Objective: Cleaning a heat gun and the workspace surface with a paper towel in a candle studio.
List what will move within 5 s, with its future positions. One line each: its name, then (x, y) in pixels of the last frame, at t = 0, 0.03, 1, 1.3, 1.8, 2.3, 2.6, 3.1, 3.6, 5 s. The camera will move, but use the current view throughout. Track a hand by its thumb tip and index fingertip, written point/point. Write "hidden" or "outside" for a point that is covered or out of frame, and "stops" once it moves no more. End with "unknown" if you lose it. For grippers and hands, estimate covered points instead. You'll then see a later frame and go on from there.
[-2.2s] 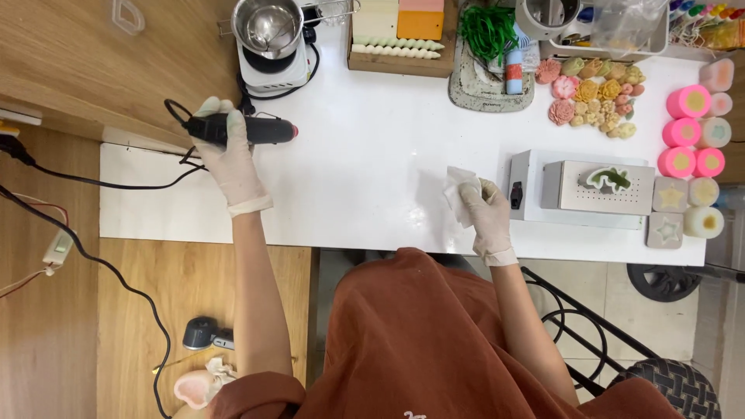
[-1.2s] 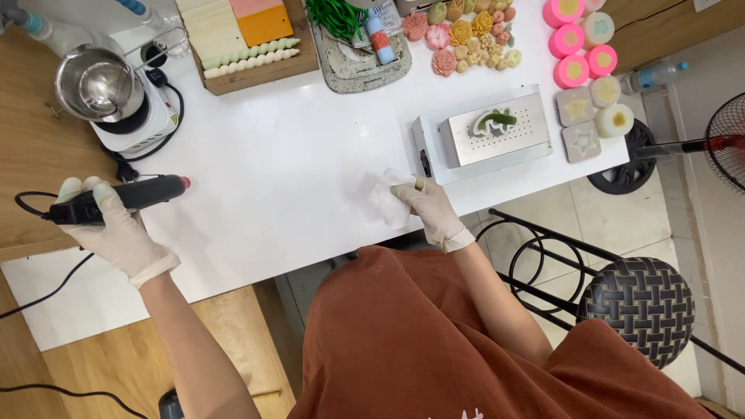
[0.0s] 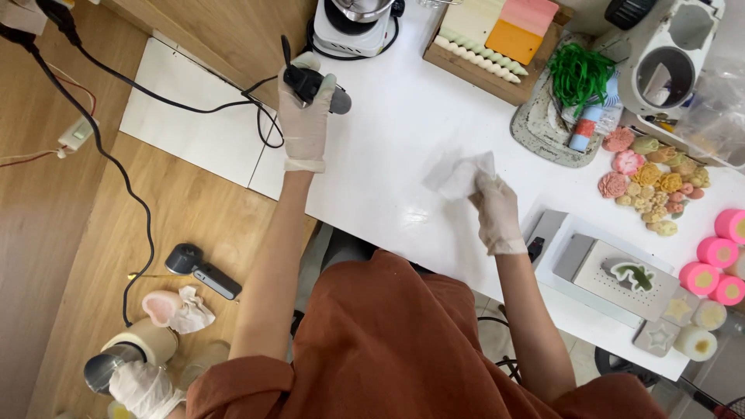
black heat gun with red tip: (317, 90) (317, 90) (257, 106) (257, 123) (266, 111) (267, 107) (263, 111) (231, 117) (224, 130) (221, 180)
white paper towel: (466, 175) (464, 162) (350, 173) (394, 74) (385, 76) (381, 70) (384, 71) (316, 156) (314, 145) (371, 200)
left hand: (334, 82)/(313, 63) (332, 84)/(312, 65) (274, 114)/(238, 88) (275, 128)/(240, 105) (276, 107)/(252, 92) (280, 101)/(261, 91) (277, 105)/(251, 91) (248, 121)/(213, 101) (236, 133)/(199, 118) (226, 170)/(203, 163)
right hand: (482, 173)/(473, 170) (476, 163)/(470, 154) (361, 177)/(340, 161) (406, 95)/(385, 67) (402, 94)/(376, 69) (397, 89)/(373, 63) (399, 92)/(375, 64) (335, 164)/(304, 156) (328, 144)/(306, 128) (385, 212)/(357, 203)

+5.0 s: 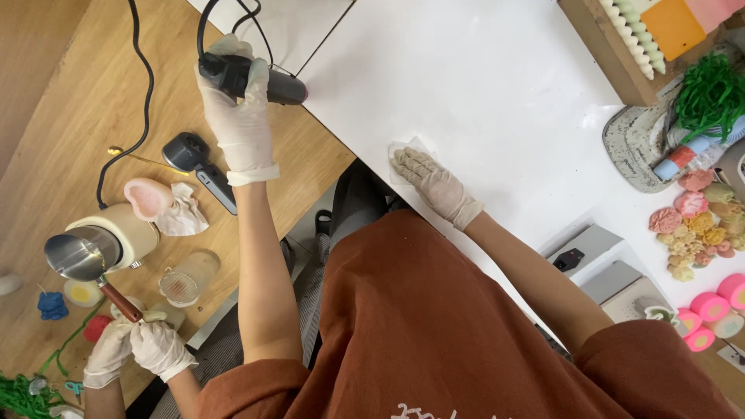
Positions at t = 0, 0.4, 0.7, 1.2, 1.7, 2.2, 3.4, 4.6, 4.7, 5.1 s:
black heat gun with red tip: (254, 80) (222, 74) (228, 62) (238, 59) (276, 85) (289, 97) (331, 96) (315, 112) (298, 99) (277, 99)
white paper towel: (409, 159) (447, 161) (477, 168) (485, 168) (484, 167) (483, 168) (485, 169) (476, 168) (469, 165) (423, 117)
left hand: (264, 69)/(237, 49) (221, 54)/(191, 32) (224, 35)/(198, 14) (237, 28)/(214, 9) (272, 56)/(254, 39) (287, 70)/(270, 53) (329, 66)/(315, 50) (313, 87)/(299, 66) (299, 79)/(282, 57) (270, 79)/(252, 56)
right hand: (419, 178)/(394, 157) (455, 179)/(442, 150) (490, 179)/(484, 153) (501, 178)/(497, 153) (499, 177)/(495, 153) (501, 175)/(494, 151) (503, 176)/(496, 155) (494, 177)/(489, 158) (488, 173)/(481, 154) (431, 143)/(419, 105)

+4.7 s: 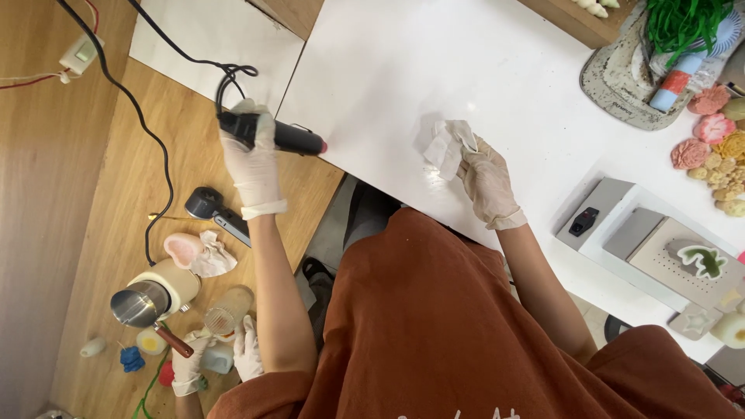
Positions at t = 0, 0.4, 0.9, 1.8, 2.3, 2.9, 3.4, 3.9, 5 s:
black heat gun with red tip: (274, 134) (255, 139) (229, 148) (225, 144) (216, 150) (210, 152) (209, 158) (216, 166) (345, 167)
white paper towel: (449, 145) (392, 116) (349, 122) (347, 115) (357, 64) (295, 122) (311, 146) (351, 174) (614, 254)
left hand: (269, 117)/(251, 104) (244, 124)/(225, 111) (220, 137)/(195, 126) (213, 136)/(187, 125) (201, 144)/(176, 133) (193, 147)/(168, 138) (193, 155)/(165, 144) (196, 162)/(171, 152) (336, 145)/(322, 134)
right hand: (468, 148)/(458, 132) (406, 137)/(385, 107) (379, 122)/(340, 114) (376, 115)/(338, 107) (376, 78)/(349, 53) (310, 137)/(283, 124) (337, 148)/(297, 141) (368, 185)/(342, 170) (626, 279)/(629, 243)

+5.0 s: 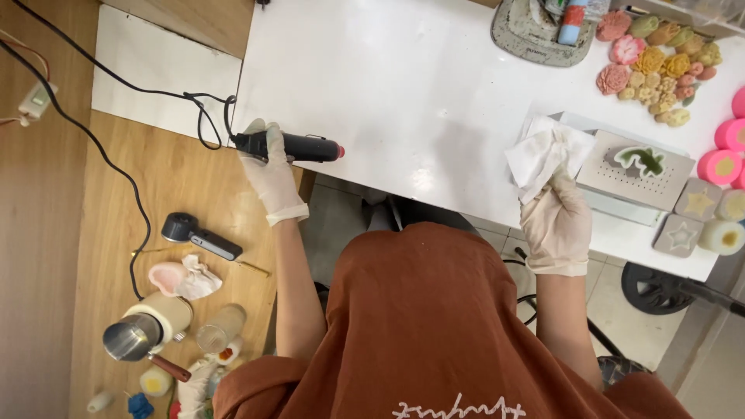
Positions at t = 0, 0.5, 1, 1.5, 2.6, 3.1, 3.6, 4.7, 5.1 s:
black heat gun with red tip: (290, 147) (332, 125) (337, 125) (344, 127) (337, 137) (316, 147) (280, 169) (263, 166) (261, 166)
white paper towel: (545, 157) (573, 163) (580, 164) (558, 172) (550, 154) (500, 118) (386, 81) (386, 118) (376, 150)
left hand: (275, 127)/(261, 122) (325, 104)/(310, 96) (332, 103)/(317, 96) (339, 105)/(323, 98) (334, 113)/(316, 108) (306, 128)/(291, 125) (260, 160)/(249, 163) (245, 163)/(230, 162) (242, 162)/(228, 163)
right hand: (559, 174)/(556, 144) (582, 186)/(582, 154) (590, 184)/(589, 155) (582, 187)/(569, 151) (569, 159)/(554, 140) (517, 124)/(508, 108) (401, 92)/(382, 72) (402, 135)/(370, 127) (395, 163)/(364, 153)

